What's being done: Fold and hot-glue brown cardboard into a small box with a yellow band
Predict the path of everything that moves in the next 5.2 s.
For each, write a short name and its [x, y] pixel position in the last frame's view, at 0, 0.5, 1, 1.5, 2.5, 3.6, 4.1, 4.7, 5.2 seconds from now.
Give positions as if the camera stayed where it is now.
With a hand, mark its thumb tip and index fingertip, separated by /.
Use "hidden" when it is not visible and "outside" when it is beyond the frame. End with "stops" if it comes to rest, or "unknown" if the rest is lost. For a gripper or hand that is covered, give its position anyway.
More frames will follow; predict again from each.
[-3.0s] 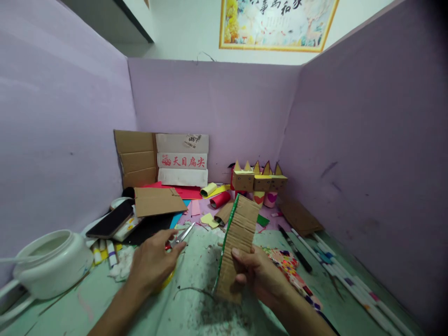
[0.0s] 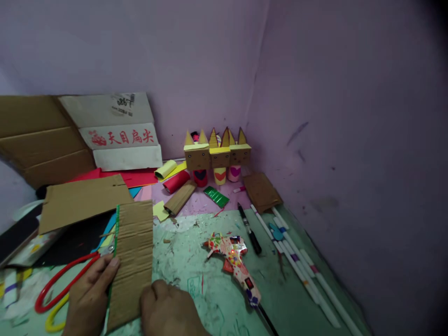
colorful patterned hot glue gun: [233, 259] [233, 256] [257, 222] [252, 233] stops
brown cardboard strip with green tape: [132, 263] [132, 265] [131, 267] [129, 265] hidden [176, 268] [179, 293] [173, 330] [173, 330]
green-backed cardboard strip with yellow band: hidden hidden hidden hidden hidden [137, 288] [120, 282] [142, 322] [126, 303]
right hand: outside/[143, 301] [238, 279]/[234, 265] [261, 244]/[264, 229] [228, 239]/[228, 223] [142, 268]/[146, 272] [177, 254]/[181, 247] [176, 255]/[178, 248] [148, 291]/[152, 285] [173, 249]/[175, 248]

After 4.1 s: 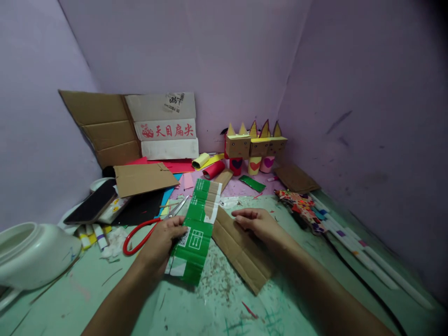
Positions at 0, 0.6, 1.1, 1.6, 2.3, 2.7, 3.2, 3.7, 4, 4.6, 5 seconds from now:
brown cardboard strip with green tape: [240, 248] [252, 262] [252, 262] [230, 242] [272, 202] [246, 257] [244, 259] [246, 247] [246, 256] [245, 258] [252, 257]
green-backed cardboard strip with yellow band: [195, 231] [221, 258] [203, 247] [186, 231] [189, 228] [190, 228] [194, 230] [194, 230] [194, 230] [198, 226] [220, 258]
left hand: [194, 232]/[196, 224] [202, 226]/[208, 232] [199, 233]/[200, 232] [178, 224]/[176, 218] [184, 219]/[180, 222] [189, 222]/[184, 226] [190, 234]/[184, 212] [231, 294]/[252, 272] [216, 280]/[237, 274] [199, 240]/[188, 220] [216, 262]/[206, 242]
right hand: [233, 219]/[232, 215] [226, 234]/[223, 233] [236, 210]/[233, 212] [228, 250]/[235, 228] [269, 204]/[267, 202] [258, 251]/[250, 258] outside/[249, 277] [263, 300]/[255, 265] [271, 280]/[251, 273] [275, 283]/[253, 278] [275, 282]/[254, 278]

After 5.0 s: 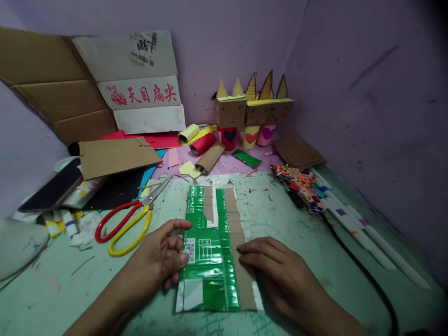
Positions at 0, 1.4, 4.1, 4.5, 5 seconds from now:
brown cardboard strip with green tape: [237, 245] [230, 242] [225, 212] [221, 218] [225, 233]
green-backed cardboard strip with yellow band: [202, 245] [201, 233] [201, 231] [200, 247] [202, 252]
left hand: [195, 252]/[188, 226] [198, 291]/[220, 263] [187, 233]/[199, 234] [186, 232]/[203, 231] [198, 237]/[204, 225]
right hand: [262, 267]/[239, 265] [246, 270]/[232, 259] [213, 232]/[208, 239] [228, 253]/[204, 247] [218, 307]/[216, 266]

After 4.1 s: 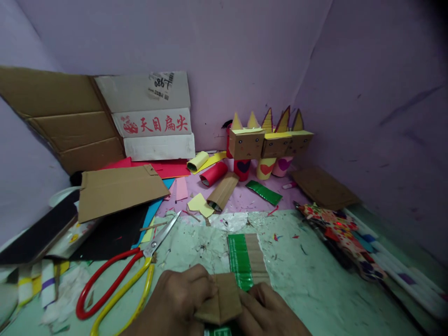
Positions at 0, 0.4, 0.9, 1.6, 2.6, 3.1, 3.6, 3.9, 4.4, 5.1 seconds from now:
brown cardboard strip with green tape: [250, 271] [253, 282] [257, 304] [259, 309] [263, 308] [266, 328] [257, 322] [258, 321] [251, 284] [256, 291]
green-backed cardboard strip with yellow band: [220, 303] [221, 331] outside [220, 324] [220, 329] [221, 334] [199, 293] [197, 282] stops
left hand: [201, 307]/[218, 308] [201, 307]/[224, 305] [219, 320]/[224, 295] outside outside outside outside/[187, 319] outside [241, 325]/[245, 303] outside
right hand: [234, 303]/[228, 313] outside outside outside outside outside/[270, 323] outside outside [285, 323]/outside [268, 240]/[257, 229]

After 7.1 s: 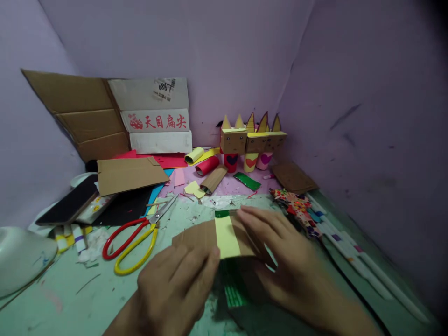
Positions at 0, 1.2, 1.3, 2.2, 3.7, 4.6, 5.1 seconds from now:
brown cardboard strip with green tape: [237, 283] [237, 283] [237, 283] [237, 283] [243, 286] [229, 215] [227, 215]
green-backed cardboard strip with yellow band: [224, 237] [238, 233] [239, 236] [241, 243] stops
right hand: [248, 253]/[238, 213] [239, 251]/[242, 210] [242, 258]/[244, 210] [259, 279]/[244, 220] [259, 281]/[253, 222] [254, 277]/[246, 219] [252, 269]/[250, 220]

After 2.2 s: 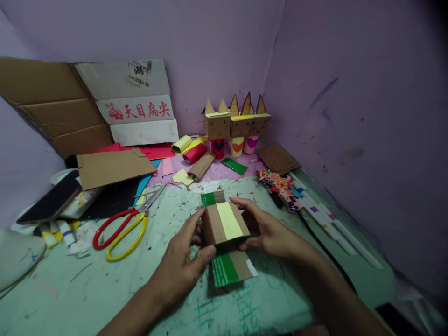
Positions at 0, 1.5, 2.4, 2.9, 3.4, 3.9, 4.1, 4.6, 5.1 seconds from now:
brown cardboard strip with green tape: [230, 261] [230, 259] [215, 198] [214, 199] [213, 198] [213, 199] [213, 200] [224, 247] [224, 249]
left hand: [213, 243]/[205, 209] [212, 248]/[206, 210] [213, 249]/[201, 207] [215, 247]/[207, 210] [216, 243]/[209, 207] [209, 241]/[207, 208] [202, 214]/[189, 196] [214, 219]/[208, 195] [212, 223]/[207, 199]
right hand: [242, 251]/[229, 201] [243, 252]/[234, 201] [234, 248]/[228, 199] [234, 242]/[233, 200] [233, 238]/[232, 198] [232, 244]/[229, 202] stops

